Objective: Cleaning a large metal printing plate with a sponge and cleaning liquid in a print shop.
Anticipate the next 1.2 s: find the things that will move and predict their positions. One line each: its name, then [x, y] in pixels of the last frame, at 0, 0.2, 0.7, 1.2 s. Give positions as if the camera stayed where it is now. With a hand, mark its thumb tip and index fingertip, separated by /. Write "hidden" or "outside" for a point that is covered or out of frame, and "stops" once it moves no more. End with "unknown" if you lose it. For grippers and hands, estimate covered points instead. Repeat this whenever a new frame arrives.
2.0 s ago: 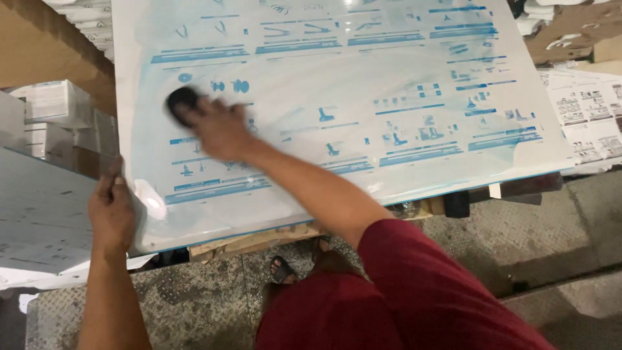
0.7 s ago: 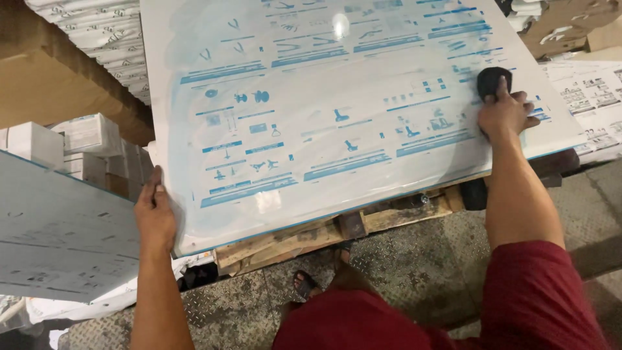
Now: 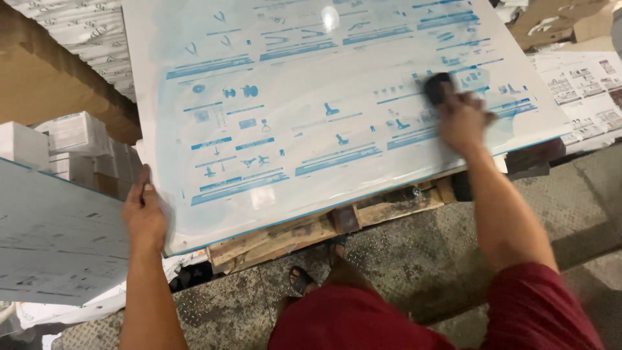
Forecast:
black sponge: [438, 89] [472, 93] [318, 125] [297, 160]
large metal printing plate with blue images: [326, 78] [330, 76] [325, 91] [317, 112]
right hand: [437, 112]/[437, 88] [448, 112]/[460, 88] [338, 152]/[323, 129] [323, 186]/[313, 159]

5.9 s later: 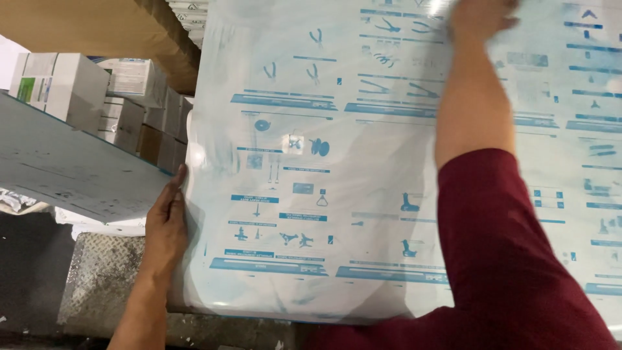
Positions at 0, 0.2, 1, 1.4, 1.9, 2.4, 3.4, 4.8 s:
black sponge: hidden hidden [266, 42] [540, 16] [556, 24] [467, 17] [618, 85] outside
large metal printing plate with blue images: [408, 136] [430, 137] [428, 137] [424, 145] [404, 148] [410, 148] [410, 146] [445, 164]
left hand: [180, 193]/[184, 168] [183, 194]/[187, 168] [179, 188]/[183, 164] [178, 187]/[181, 164] [176, 188]/[179, 169] [185, 188]/[184, 169] [193, 185]/[195, 167] [203, 192]/[207, 167]

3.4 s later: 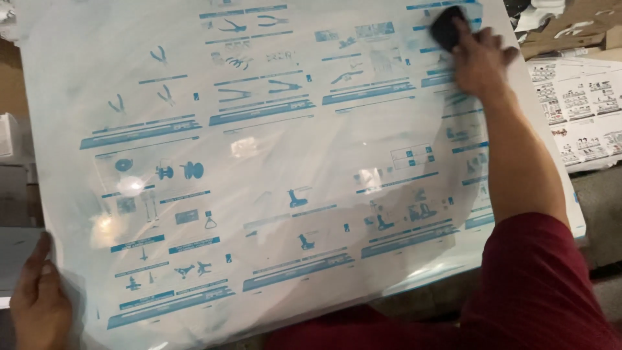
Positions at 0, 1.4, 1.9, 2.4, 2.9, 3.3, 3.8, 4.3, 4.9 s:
black sponge: [448, 27] [472, 93] [136, 200] [293, 151] [437, 193] [152, 267] [510, 222] outside [575, 130]
large metal printing plate with blue images: [296, 141] [294, 159] [293, 165] [279, 182] [274, 192] [280, 196] [259, 159] [254, 90] [254, 90]
left hand: [44, 268]/[42, 246] [46, 275]/[45, 246] [40, 275]/[39, 246] [34, 269]/[36, 241] [27, 264]/[26, 236] [34, 254]/[34, 226] [39, 244]/[39, 215] unknown
right hand: [455, 54]/[457, 25] [435, 105]/[458, 78] [175, 212]/[147, 190] [291, 181]/[298, 152] [420, 211]/[431, 183] [197, 289]/[177, 261] [505, 243]/[525, 222] [617, 242]/outside [576, 145]/[580, 129]

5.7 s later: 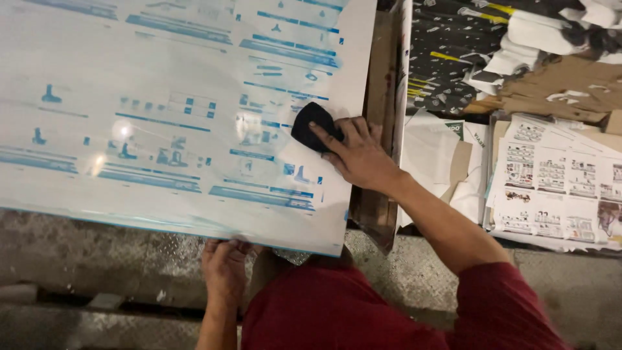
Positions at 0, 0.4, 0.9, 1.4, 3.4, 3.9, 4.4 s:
black sponge: [315, 127] [326, 156] [339, 188] [318, 146] [324, 193] hidden hidden
large metal printing plate with blue images: [165, 92] [202, 117] [213, 109] [202, 106] [254, 165] [223, 129] [206, 97]
left hand: [235, 240]/[235, 230] [262, 246]/[256, 237] [281, 245]/[278, 241] [304, 246]/[299, 240] [280, 231]/[275, 231] [270, 247]/[263, 245] [263, 243]/[258, 243]
right hand: [327, 160]/[313, 131] [370, 30]/[367, 20] [366, 186]/[336, 189] [344, 157]/[324, 134] [343, 196]/[328, 182] unknown

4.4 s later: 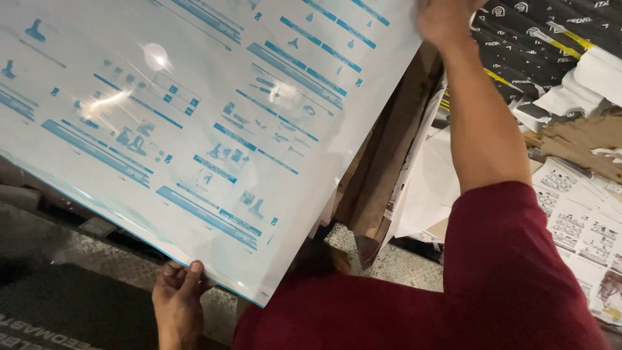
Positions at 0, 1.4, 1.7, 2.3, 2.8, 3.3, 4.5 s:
black sponge: hidden hidden outside outside [224, 164] [217, 139] outside
large metal printing plate with blue images: [180, 87] [160, 80] [164, 82] [162, 77] [141, 94] [166, 81] [133, 74]
left hand: [195, 264]/[192, 261] [198, 275]/[190, 266] [197, 274]/[191, 268] [197, 267]/[193, 264] [196, 270]/[192, 266] [205, 283]/[201, 274] [205, 276]/[202, 270]

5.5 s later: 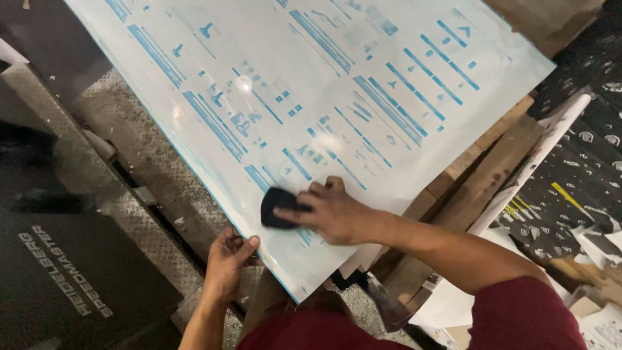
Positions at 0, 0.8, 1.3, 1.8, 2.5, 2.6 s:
black sponge: [282, 208] [316, 217] [372, 324] [304, 223] hidden hidden
large metal printing plate with blue images: [287, 83] [291, 102] [280, 105] stops
left hand: [255, 238]/[253, 233] [252, 219]/[253, 215] [222, 210]/[235, 203] [187, 199]/[194, 197] [290, 181]/[289, 166] [302, 188]/[300, 175]
right hand: [315, 207]/[281, 198] [334, 240]/[317, 216] [361, 339]/[386, 328] [301, 222]/[315, 231] [311, 209]/[324, 202] [306, 219]/[328, 220]

